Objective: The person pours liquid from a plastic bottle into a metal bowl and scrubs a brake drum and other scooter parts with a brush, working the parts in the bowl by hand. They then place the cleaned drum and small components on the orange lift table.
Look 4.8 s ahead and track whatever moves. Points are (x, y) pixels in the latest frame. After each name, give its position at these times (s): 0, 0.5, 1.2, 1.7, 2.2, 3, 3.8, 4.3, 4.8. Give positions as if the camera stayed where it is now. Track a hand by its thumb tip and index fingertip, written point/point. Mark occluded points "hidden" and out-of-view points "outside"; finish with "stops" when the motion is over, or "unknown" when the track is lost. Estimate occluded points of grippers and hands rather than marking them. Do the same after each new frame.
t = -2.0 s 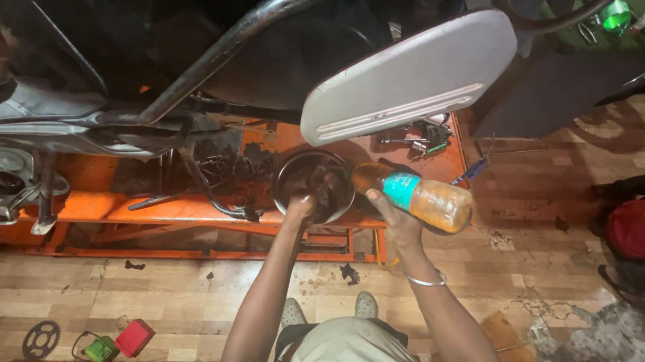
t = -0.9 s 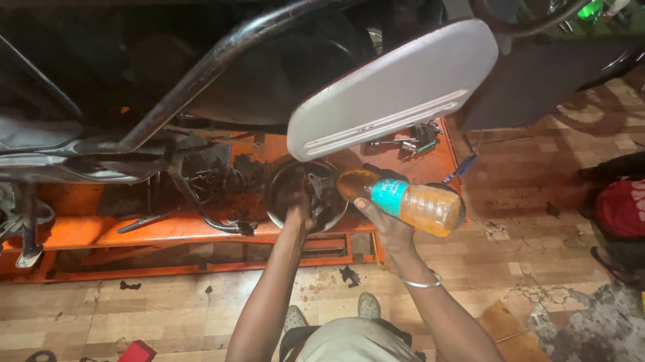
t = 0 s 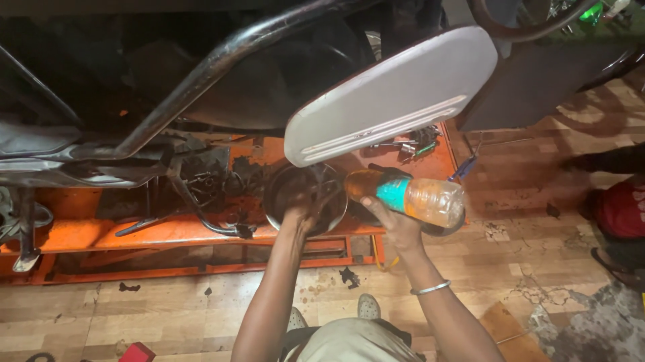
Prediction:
plastic bottle of amber liquid with teal label: (405, 196) (396, 194) (382, 196) (396, 182) (403, 162) (415, 154) stops
curved metal clutch shoe: (321, 192) (322, 190) (307, 196) (319, 197) (309, 202) (317, 204) (277, 266) (237, 325) (215, 349)
blue air blow gun: (464, 168) (464, 168) (464, 168) (464, 168) (464, 168) (464, 168) (385, 244) (320, 306) (272, 309)
left hand: (313, 184)/(313, 177) (318, 187)/(310, 174) (315, 197)/(309, 179) (326, 189)/(327, 187) (305, 192)/(310, 195) (298, 189)/(306, 178) (258, 257)/(273, 246) (216, 325)/(226, 314) (200, 346)/(207, 329)
right hand: (367, 206)/(371, 198) (357, 207)/(366, 205) (349, 208)/(355, 203) (365, 200)/(364, 187) (428, 156)/(407, 149) (453, 147)/(422, 148) (506, 212)/(495, 201) (334, 323)/(321, 305) (285, 333)/(283, 319)

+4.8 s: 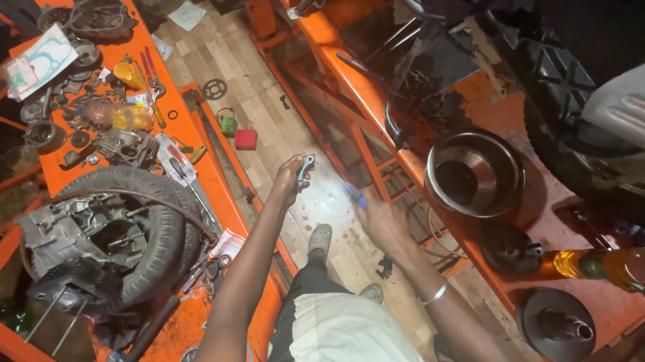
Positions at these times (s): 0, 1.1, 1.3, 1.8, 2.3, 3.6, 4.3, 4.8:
curved metal clutch shoe: (304, 172) (300, 172) (305, 173) (300, 173) (297, 179) (295, 178) (213, 334) hidden
blue air blow gun: (356, 196) (346, 193) (346, 190) (339, 211) (350, 195) (350, 207) (425, 269) (510, 330)
left hand: (302, 159)/(313, 157) (300, 156)/(311, 155) (304, 159)/(316, 156) (298, 154)/(311, 159) (299, 162)/(307, 173) (291, 160)/(313, 173) (224, 331)/(219, 334) (260, 289)/(254, 281)
right hand: (352, 214)/(358, 207) (348, 207)/(355, 200) (350, 202)/(359, 192) (346, 216)/(352, 206) (349, 209)/(357, 197) (353, 217)/(360, 205) (409, 276)/(413, 271) (488, 323)/(496, 318)

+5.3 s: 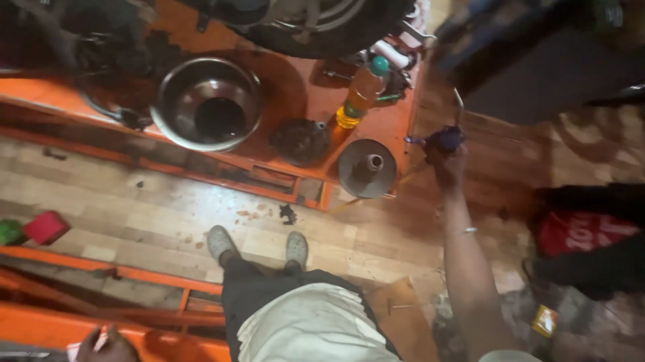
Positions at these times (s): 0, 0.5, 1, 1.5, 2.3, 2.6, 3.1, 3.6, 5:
plastic bottle of amber liquid with teal label: (362, 95) (362, 95) (362, 95) (364, 95) (330, 125) (321, 110) (311, 115) (325, 99) (314, 106)
curved metal clutch shoe: hidden hidden (324, 117) (241, 120) (222, 91) (219, 100) (215, 96) (211, 96) (206, 92)
blue air blow gun: (441, 141) (416, 143) (409, 137) stops
right hand: (429, 148)/(436, 144) (427, 152)/(435, 140) (376, 153)/(377, 127) (350, 101)/(337, 76) (283, 128)/(291, 123) (243, 122)/(256, 123) (243, 125)/(261, 111) (272, 113)/(281, 97) (249, 117)/(263, 102)

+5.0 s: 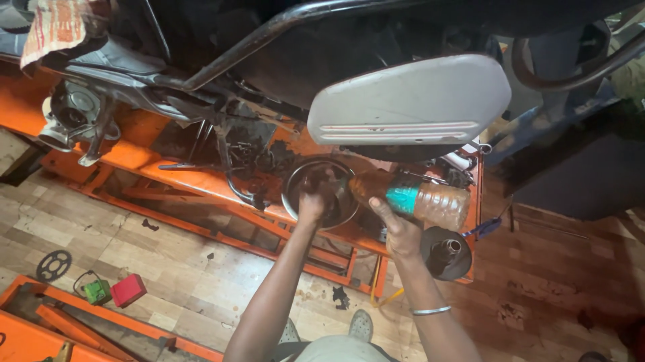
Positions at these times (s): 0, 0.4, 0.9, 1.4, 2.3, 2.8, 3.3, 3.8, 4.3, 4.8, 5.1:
plastic bottle of amber liquid with teal label: (411, 198) (422, 195) (425, 193) (420, 194) (411, 197) (411, 195) (426, 189) (431, 189) (434, 194) (427, 191) (428, 200)
curved metal clutch shoe: (321, 184) (324, 178) (323, 175) (328, 187) (324, 175) (331, 180) (332, 175) (335, 180) (334, 183) (331, 190) (322, 185)
left hand: (331, 184)/(325, 176) (329, 179)/(325, 161) (329, 174)/(325, 153) (324, 185)/(321, 172) (326, 183)/(317, 149) (333, 179)/(327, 161) (346, 175)/(324, 151) (333, 167)/(335, 161) (334, 181)/(337, 177) (333, 179)/(335, 176) (326, 177)/(328, 175)
right hand: (375, 205)/(387, 195) (392, 206)/(395, 198) (388, 201)/(396, 187) (387, 202)/(398, 190) (376, 204)/(378, 192) (382, 203)/(376, 192) (399, 196)/(406, 183) (422, 190)/(414, 182) (421, 197)/(414, 186) (400, 196)/(404, 188) (450, 188)/(428, 189)

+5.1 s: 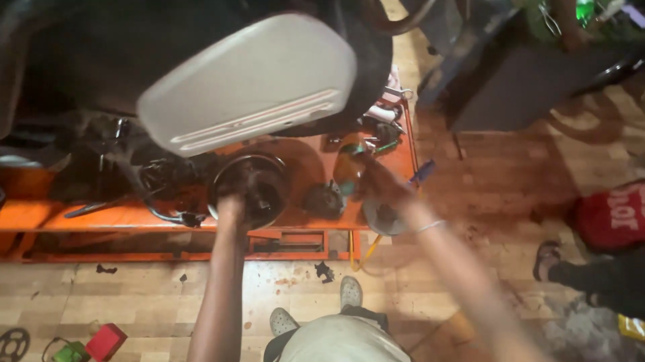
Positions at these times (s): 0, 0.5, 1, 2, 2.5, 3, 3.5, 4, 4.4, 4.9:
curved metal clutch shoe: (245, 183) (250, 178) (243, 196) (211, 331) (203, 337) (206, 324) (200, 340) stops
blue air blow gun: (423, 171) (423, 171) (426, 176) (261, 330) (247, 323) (243, 325) (236, 336) (239, 336) (233, 320) (246, 341)
left hand: (246, 174)/(249, 170) (227, 163)/(242, 162) (231, 183)/(243, 176) (182, 332)/(205, 310) (183, 334)/(195, 318) (194, 323)/(203, 311) (187, 326)/(191, 317) (176, 331)/(188, 321) (185, 332)/(199, 320) (176, 333)/(192, 318)
right hand: (366, 150)/(347, 157) (353, 156)/(336, 140) (433, 175)/(435, 164) (269, 339)/(265, 322) (250, 332)/(251, 320) (250, 338)/(251, 325) (244, 350)/(242, 333) (246, 342)/(248, 332) (239, 334)/(243, 321) (252, 349)/(251, 333)

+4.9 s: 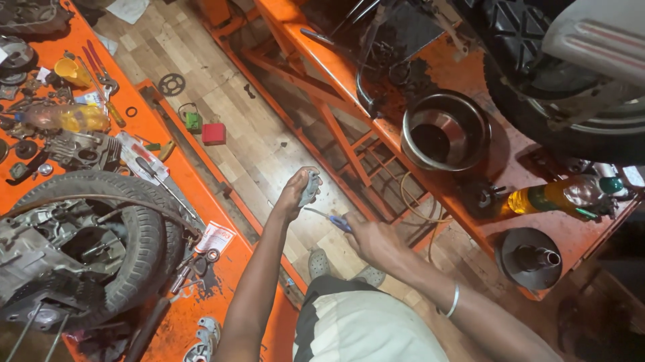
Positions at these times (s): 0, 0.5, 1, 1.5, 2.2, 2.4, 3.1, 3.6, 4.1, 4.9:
curved metal clutch shoe: (309, 188) (310, 190) (308, 187) (310, 185) (313, 195) (311, 195) (315, 196) (307, 187) (320, 189) (313, 207)
blue air blow gun: (341, 223) (355, 203) (350, 214) (345, 225) (360, 203) (354, 216) (351, 214) (440, 292) (459, 358) (393, 196)
left hand: (305, 170)/(317, 172) (310, 173)/(321, 177) (305, 168)/(318, 174) (305, 167)/(319, 169) (314, 173)/(330, 177) (310, 172)/(326, 179) (320, 177)/(323, 185) (310, 168)/(315, 178) (323, 171)/(325, 181) (318, 211)/(320, 199)
right hand: (351, 231)/(355, 222) (363, 216)/(364, 207) (358, 225)/(361, 212) (358, 231)/(360, 223) (366, 216)/(370, 200) (360, 229)/(363, 208) (360, 226)/(364, 214) (435, 300)/(415, 293) (458, 353)/(430, 345) (387, 206)/(400, 194)

